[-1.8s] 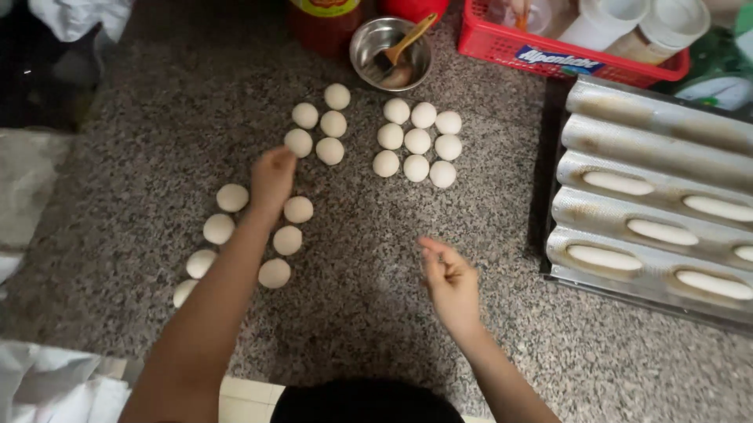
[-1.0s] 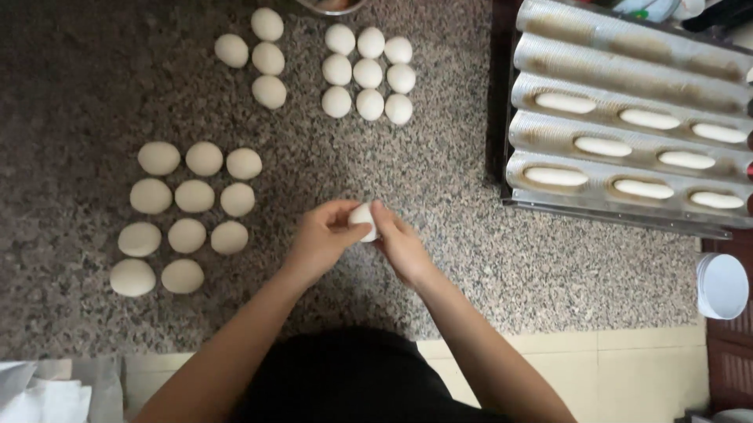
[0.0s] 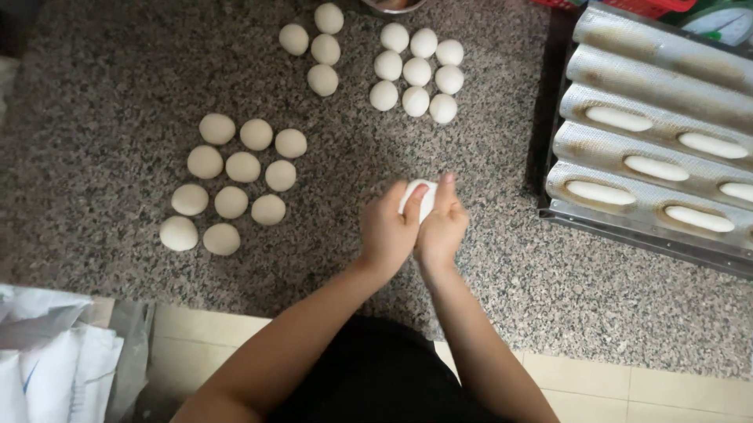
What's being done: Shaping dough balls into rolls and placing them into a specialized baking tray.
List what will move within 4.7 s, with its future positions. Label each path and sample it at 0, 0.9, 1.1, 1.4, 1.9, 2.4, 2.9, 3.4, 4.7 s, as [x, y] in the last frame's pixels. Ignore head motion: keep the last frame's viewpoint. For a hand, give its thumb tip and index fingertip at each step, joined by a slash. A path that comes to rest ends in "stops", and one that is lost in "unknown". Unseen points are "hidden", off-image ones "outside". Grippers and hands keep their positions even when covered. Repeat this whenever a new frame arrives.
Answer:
white dough piece: [420, 200] [478, 149] [491, 180] [446, 213] [446, 213] [441, 211] [439, 200] [437, 207] [434, 229]
white dough piece: [322, 80] [322, 80] [322, 80] [342, 76] [422, 151] [418, 140] stops
left hand: [421, 187]/[411, 197] [376, 206]/[374, 209] [344, 118]/[340, 113] [355, 91]/[347, 66] [423, 169]/[429, 142] [415, 207]/[420, 188] [416, 244]/[421, 210] [412, 248]/[414, 217] [407, 269]/[412, 232]
right hand: [448, 176]/[422, 197] [470, 175]/[456, 160] [471, 200]/[479, 177] [433, 276]/[423, 262] [425, 273]/[417, 265] [432, 222]/[433, 194] [423, 240]/[425, 213] [422, 251]/[424, 217] [420, 264]/[420, 236]

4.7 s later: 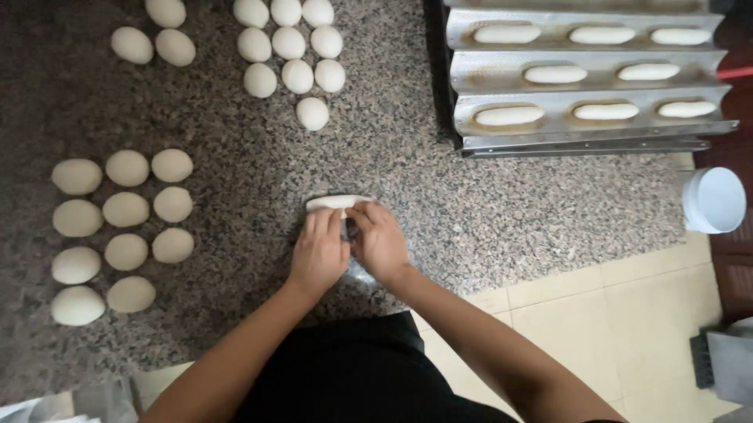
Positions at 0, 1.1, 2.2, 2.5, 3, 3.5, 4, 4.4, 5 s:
white dough piece: [340, 204] hidden [337, 234] [335, 221] [334, 200] [332, 194] [342, 262] [385, 240] [580, 10]
left hand: [347, 247]/[341, 208] [366, 268]/[336, 217] [365, 262]/[339, 207] [356, 194]/[326, 147] [353, 166]/[312, 119] [352, 160]/[315, 108] [321, 282]/[322, 248] [353, 260]/[356, 245] [549, 27]/[549, 9]
right hand: [359, 237]/[349, 210] [345, 255]/[345, 221] [336, 265]/[336, 202] [330, 187]/[340, 153] [328, 163]/[338, 124] [335, 155]/[339, 116] [362, 275]/[367, 228] [405, 254]/[400, 241] [590, 28]/[584, 15]

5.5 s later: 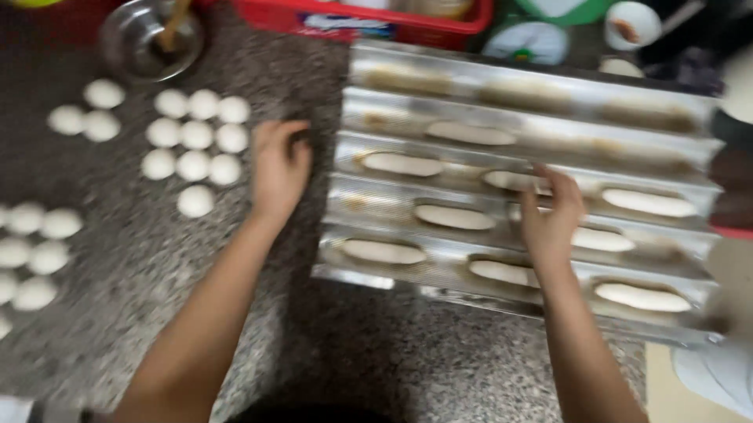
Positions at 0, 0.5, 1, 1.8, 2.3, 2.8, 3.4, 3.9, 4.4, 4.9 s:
white dough piece: [195, 201] [191, 206] [32, 159] [32, 159] [32, 159] [84, 161] [217, 338] [137, 385] [114, 385] [89, 372]
white dough piece: [35, 293] [35, 293] [35, 293] [76, 269] [157, 211] stops
left hand: [301, 144]/[300, 128] [213, 212]/[189, 192] [68, 200]/[27, 174] [83, 278]/[48, 255] [172, 214]/[157, 204] [102, 151]/[90, 154] [245, 331]/[254, 300] [191, 338]/[219, 328] [147, 328]/[165, 319] [93, 327]/[170, 315]
right hand: [529, 187]/[538, 166] [364, 265]/[356, 259] [155, 289]/[144, 289] [154, 337]/[139, 335] [299, 381]/[290, 373] [286, 344]/[275, 331] [261, 303]/[253, 307] [183, 344]/[200, 339] [217, 287]/[216, 315] [216, 298]/[160, 326]

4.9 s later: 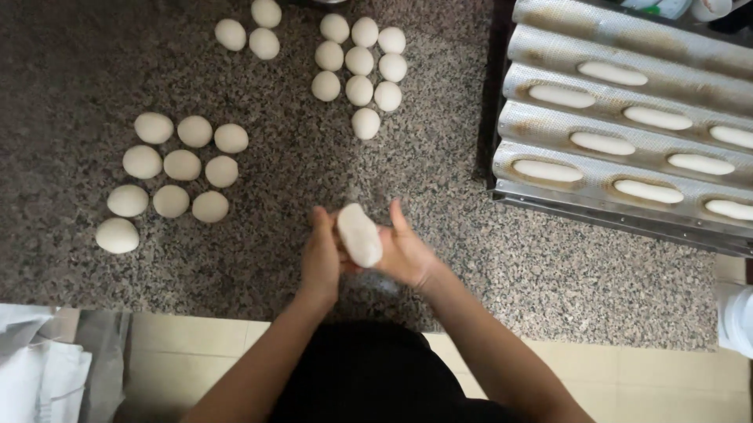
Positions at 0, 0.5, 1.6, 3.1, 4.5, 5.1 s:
white dough piece: [359, 235] [421, 106] [373, 199] [363, 198] [360, 218] [364, 218]
left hand: [317, 210]/[353, 213] [318, 218]/[337, 222] [374, 216]/[367, 188] [365, 231]/[367, 207] [363, 256]/[363, 232] [377, 273]/[353, 225]
right hand: [407, 198]/[344, 223] [421, 140]/[428, 119] [388, 212]/[380, 195] [378, 229]/[376, 204] [374, 257]/[368, 233] [358, 260]/[362, 224]

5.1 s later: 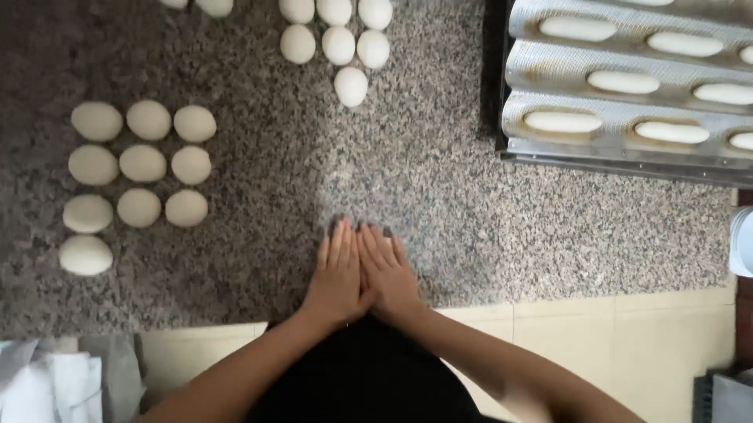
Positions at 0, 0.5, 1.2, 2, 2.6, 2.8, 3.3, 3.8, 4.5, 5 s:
white dough piece: [364, 236] [369, 243] hidden hidden [399, 274] [491, 249] [726, 117] [731, 41] outside outside
left hand: [382, 282]/[351, 231] [388, 287]/[366, 227] [389, 219]/[369, 172] [392, 185]/[368, 134] [362, 286]/[365, 273] [457, 272]/[451, 258] [693, 134]/[701, 105] [701, 50]/[711, 31] [441, 108]/[444, 97] [176, 36]/[192, 63]
right hand: [359, 266]/[360, 227] [369, 268]/[369, 231] [378, 213]/[375, 178] [374, 175]/[394, 137] [417, 283]/[413, 266] [509, 270]/[493, 248] [725, 137]/[715, 114] [738, 56]/[734, 39] [669, 114]/[667, 111] [423, 172]/[416, 171]

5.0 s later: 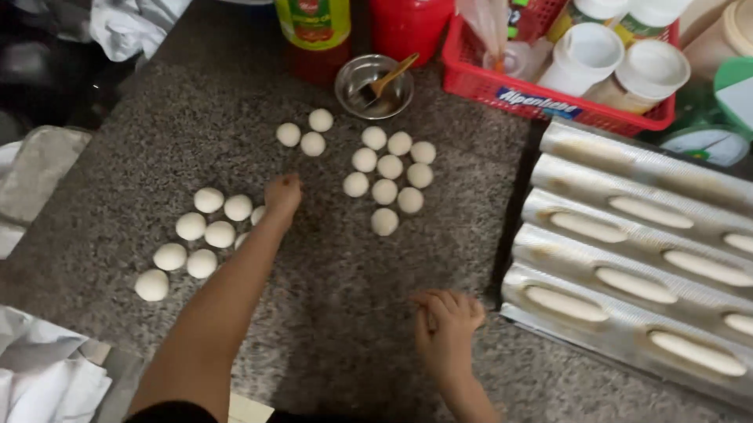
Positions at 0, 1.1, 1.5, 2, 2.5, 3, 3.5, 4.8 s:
white dough piece: [288, 134] [328, 269] [345, 299] [354, 308] [361, 344] [396, 275] [351, 321] [348, 300]
left hand: [295, 175]/[297, 191] [312, 264]/[322, 249] [330, 299]/[347, 299] [343, 292]/[350, 294] [344, 308]/[364, 320] [323, 331]/[331, 332] [332, 306]/[337, 296] [353, 334]/[350, 305]
right hand: [422, 304]/[417, 302] [346, 258]/[333, 265] [346, 273]/[338, 283] [373, 294]/[365, 315] [412, 320]/[380, 320] [379, 292]/[381, 287] [350, 365]/[343, 350] [364, 332]/[360, 304]

